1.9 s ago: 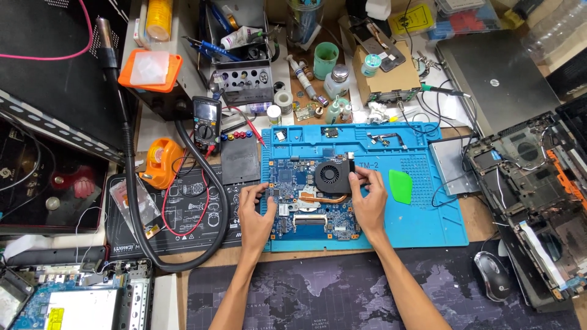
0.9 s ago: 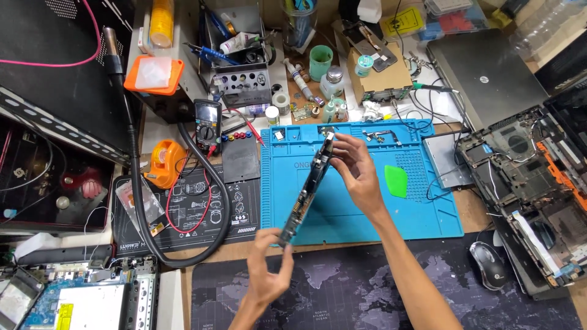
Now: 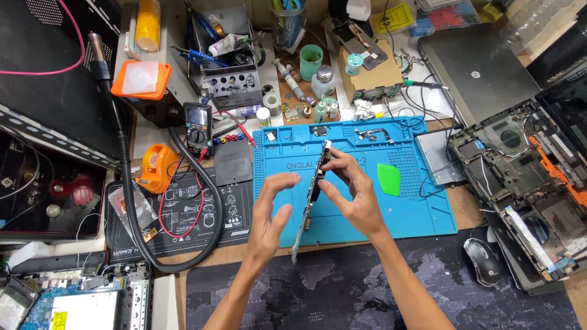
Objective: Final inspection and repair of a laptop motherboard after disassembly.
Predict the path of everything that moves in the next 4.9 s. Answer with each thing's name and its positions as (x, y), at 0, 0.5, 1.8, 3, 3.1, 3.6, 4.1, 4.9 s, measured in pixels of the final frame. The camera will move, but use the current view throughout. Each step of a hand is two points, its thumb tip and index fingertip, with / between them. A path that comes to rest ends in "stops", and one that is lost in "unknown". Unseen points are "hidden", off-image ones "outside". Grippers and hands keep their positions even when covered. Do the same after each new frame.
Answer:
blue laptop motherboard with cooling fan: (312, 198) (315, 198) (308, 196) (307, 195) (307, 195) (298, 195) (299, 196) (314, 197)
left hand: (289, 207)/(300, 181) (326, 197)/(326, 154) (314, 199)/(316, 154) (313, 199)/(315, 153) (313, 199)/(315, 153) (302, 195)/(305, 151) (302, 194)/(304, 152) (277, 235)/(302, 195)
right hand: (321, 185)/(323, 171) (332, 175)/(327, 171) (317, 174)/(318, 170) (316, 173)/(316, 170) (316, 172)/(316, 170) (314, 168)/(316, 170) (307, 173)/(308, 166) (328, 166)/(322, 155)

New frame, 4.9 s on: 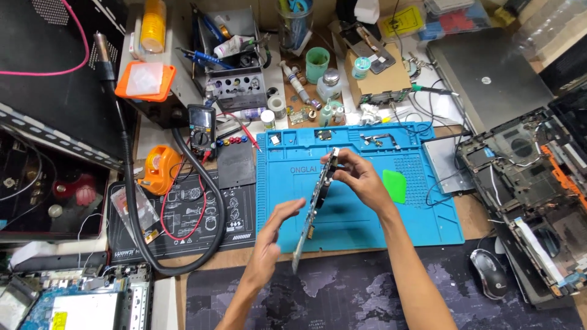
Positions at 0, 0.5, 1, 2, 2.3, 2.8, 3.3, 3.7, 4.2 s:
blue laptop motherboard with cooling fan: (316, 204) (296, 203) (308, 200) stops
small dark precision screwdriver: hidden hidden hidden hidden hidden hidden (206, 98) (206, 98) (214, 109)
left hand: (277, 245)/(304, 202) (266, 200)/(262, 196) (274, 175)/(264, 167) (250, 170)/(257, 160) (237, 166)/(246, 153) (237, 165)/(247, 155) (237, 164)/(246, 153) (234, 164)/(244, 155) (232, 162)/(242, 155)
right hand: (331, 173)/(325, 161) (332, 163)/(338, 165) (343, 171)/(353, 171) (348, 157)/(356, 172) (356, 156)/(353, 162) (352, 158)/(352, 159) (269, 144)/(262, 138) (225, 124)/(205, 108) (228, 124)/(203, 109)

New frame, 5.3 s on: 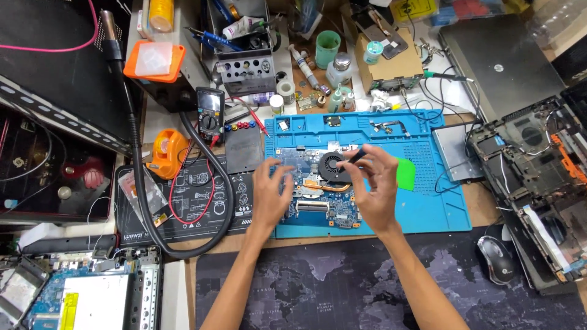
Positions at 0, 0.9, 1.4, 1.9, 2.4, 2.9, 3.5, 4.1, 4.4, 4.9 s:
small dark precision screwdriver: (352, 159) (341, 174) (344, 175) (338, 174) (332, 172) stops
left hand: (289, 175)/(294, 169) (323, 195)/(324, 193) stops
right hand: (349, 165)/(368, 142) (341, 179)/(352, 161) (339, 177)/(357, 161) (336, 180)/(346, 164) (332, 173)/(340, 166) (325, 182)/(339, 174) (326, 180)/(333, 172) (332, 176)/(335, 168) stops

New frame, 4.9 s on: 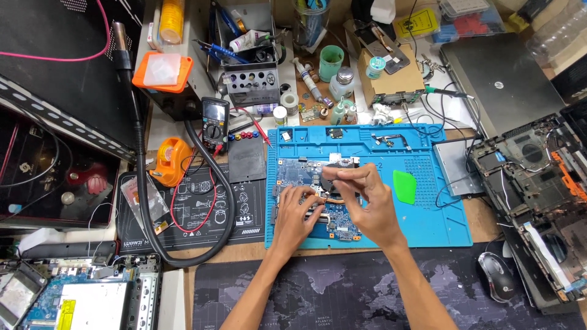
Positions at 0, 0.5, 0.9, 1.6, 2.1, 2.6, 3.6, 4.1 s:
small dark precision screwdriver: (331, 183) (331, 183) (329, 180) (330, 158) stops
left hand: (324, 206)/(323, 203) (323, 207)/(323, 203) (324, 206)/(323, 203) (310, 188)/(309, 188) (311, 187)/(310, 186) stops
right hand: (334, 188)/(338, 182) (335, 188)/(338, 179) (332, 186)/(336, 168) (330, 162)/(340, 142) (327, 162)/(335, 141) (330, 159)/(339, 140) (326, 162)/(338, 146) (317, 160)/(332, 154)

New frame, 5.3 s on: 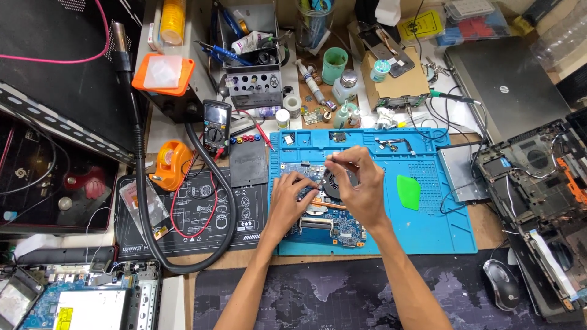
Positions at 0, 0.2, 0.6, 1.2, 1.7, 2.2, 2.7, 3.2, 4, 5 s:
small dark precision screwdriver: (328, 167) (333, 163) (330, 169) (327, 169) (324, 169) (325, 170) (328, 167) (324, 169) (323, 170) (326, 184)
left hand: (318, 191)/(317, 191) (318, 190)/(317, 190) (318, 190)/(317, 190) (318, 191)/(317, 190) (318, 191)/(316, 190) (318, 191)/(317, 190) (318, 191)/(317, 190) (318, 191)/(317, 190) (317, 191)/(318, 190) (303, 217)/(303, 206)
right hand: (327, 164)/(333, 157) (335, 161)/(340, 153) (325, 169)/(337, 163) (319, 169)/(332, 160) (322, 168)/(325, 158) (324, 168)/(329, 161) (323, 167)/(331, 159) (323, 169)/(327, 160) (322, 170)/(326, 162) (326, 187)/(340, 172)

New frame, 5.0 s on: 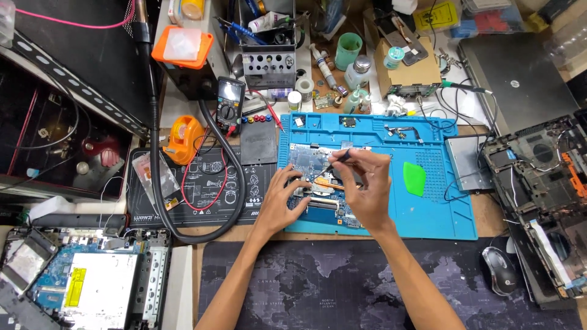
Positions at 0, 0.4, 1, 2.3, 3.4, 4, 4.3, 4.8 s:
small dark precision screwdriver: (338, 160) (324, 172) (324, 172) (316, 168) stops
right hand: (337, 164)/(352, 149) (326, 176)/(334, 161) (327, 176)/(334, 162) (311, 176)/(316, 169) (319, 172)/(326, 165) (312, 176)/(318, 167) (316, 174)/(320, 168) (314, 175)/(325, 166)

